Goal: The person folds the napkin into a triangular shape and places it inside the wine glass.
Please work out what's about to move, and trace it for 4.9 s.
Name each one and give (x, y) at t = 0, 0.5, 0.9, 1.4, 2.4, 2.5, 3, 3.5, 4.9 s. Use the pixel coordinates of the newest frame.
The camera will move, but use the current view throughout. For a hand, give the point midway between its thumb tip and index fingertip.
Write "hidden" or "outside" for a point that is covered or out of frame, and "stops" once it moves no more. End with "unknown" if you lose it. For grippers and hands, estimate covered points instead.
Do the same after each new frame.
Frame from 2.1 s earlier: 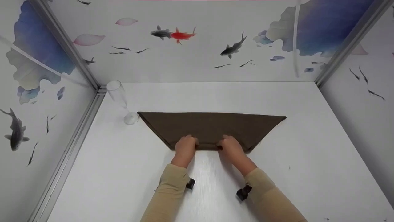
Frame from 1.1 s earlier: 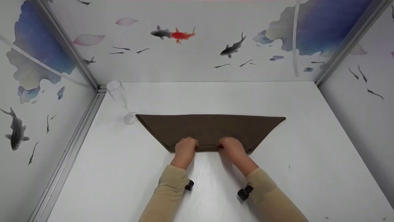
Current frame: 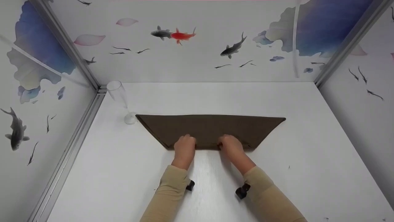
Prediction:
left hand: (196, 146) (197, 146) (195, 146) (191, 146) (188, 146) stops
right hand: (222, 146) (226, 148) (232, 149) (236, 149) (237, 149) (237, 150) (238, 150) (238, 150) (240, 148)

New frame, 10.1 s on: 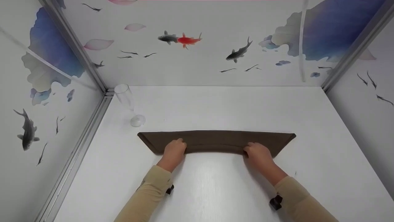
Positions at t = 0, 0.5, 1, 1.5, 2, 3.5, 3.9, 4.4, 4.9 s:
left hand: (187, 151) (186, 151) (185, 148) (185, 144) (184, 146) (182, 145) (182, 142) (180, 145) (181, 147)
right hand: (249, 154) (252, 155) (251, 151) (251, 148) (251, 149) (253, 148) (253, 146) (254, 147) (255, 150)

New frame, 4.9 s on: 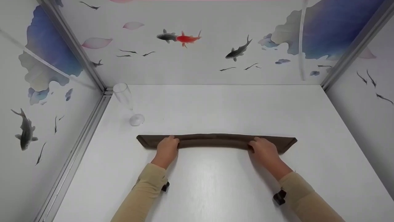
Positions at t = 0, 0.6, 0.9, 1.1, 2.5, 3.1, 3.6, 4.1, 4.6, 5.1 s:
right hand: (254, 149) (256, 152) (256, 150) (256, 149) (256, 149) (259, 149) (259, 146) (258, 143) stops

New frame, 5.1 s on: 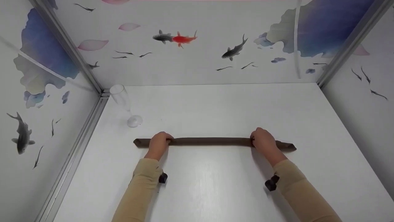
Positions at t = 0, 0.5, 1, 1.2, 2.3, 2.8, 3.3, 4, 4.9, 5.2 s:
left hand: (175, 141) (175, 140) (175, 140) (175, 140) (181, 139) (200, 140) (212, 140) (212, 139) (212, 141) (212, 137)
right hand: (256, 141) (243, 141) (228, 141) (224, 141) (218, 140) stops

